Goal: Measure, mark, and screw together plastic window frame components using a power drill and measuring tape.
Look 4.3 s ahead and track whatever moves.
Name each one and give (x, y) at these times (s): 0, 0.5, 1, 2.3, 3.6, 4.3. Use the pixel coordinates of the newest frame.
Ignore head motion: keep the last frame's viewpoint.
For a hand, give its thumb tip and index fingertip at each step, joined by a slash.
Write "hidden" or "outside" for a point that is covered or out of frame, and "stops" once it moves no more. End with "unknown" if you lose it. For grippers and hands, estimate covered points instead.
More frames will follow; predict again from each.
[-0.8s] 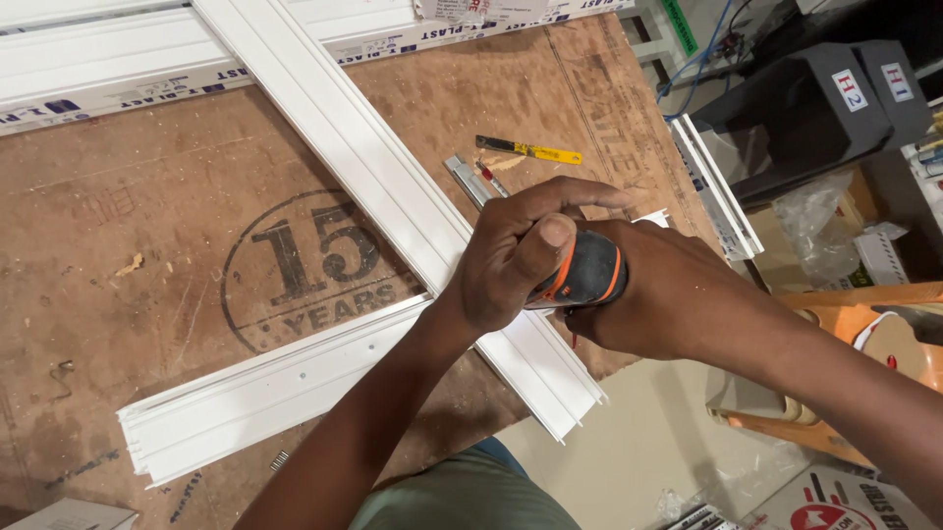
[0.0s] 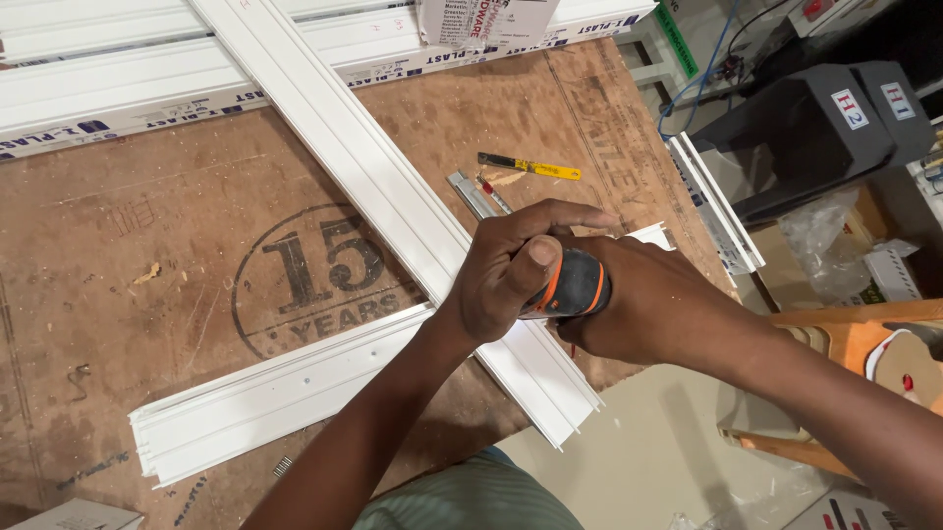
orange and black cordless drill: (564, 284) (560, 294) (562, 286) (580, 253) (556, 233) (535, 222)
small bunch of metal screws: (281, 467) hidden hidden (417, 285) (421, 280) (419, 291)
left hand: (547, 249)/(603, 217) (540, 286)/(570, 215) (319, 463)/(314, 439) (456, 265)/(453, 240) (458, 268)/(465, 226) (440, 274)/(464, 223)
right hand: (559, 338)/(557, 288) (572, 342)/(541, 285) (569, 335)/(523, 281) (561, 309)/(549, 260) (545, 290)/(532, 242) (525, 280)/(522, 236)

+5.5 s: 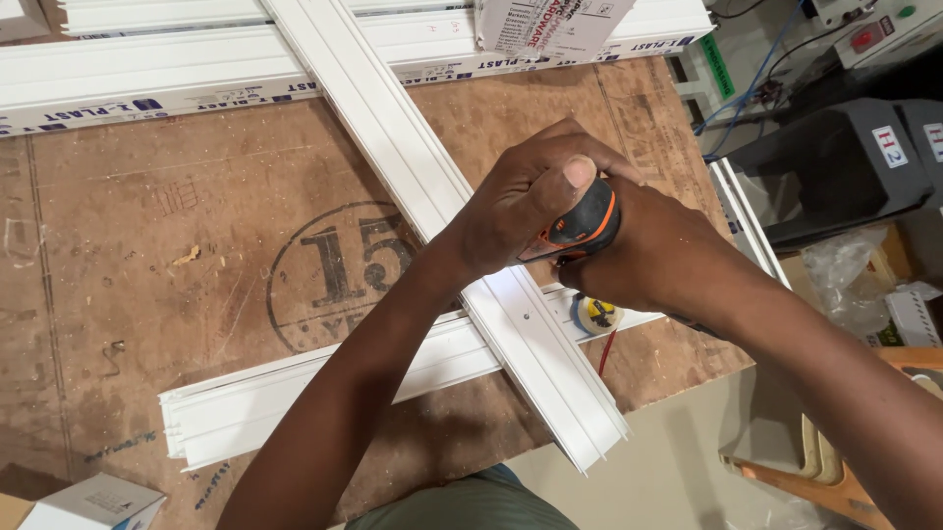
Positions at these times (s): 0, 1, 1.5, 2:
left hand: (579, 177)/(625, 181) (565, 175)/(612, 161) (555, 169)/(608, 158) (564, 178)/(614, 166)
right hand: (556, 278)/(563, 235) (561, 284)/(564, 255) stops

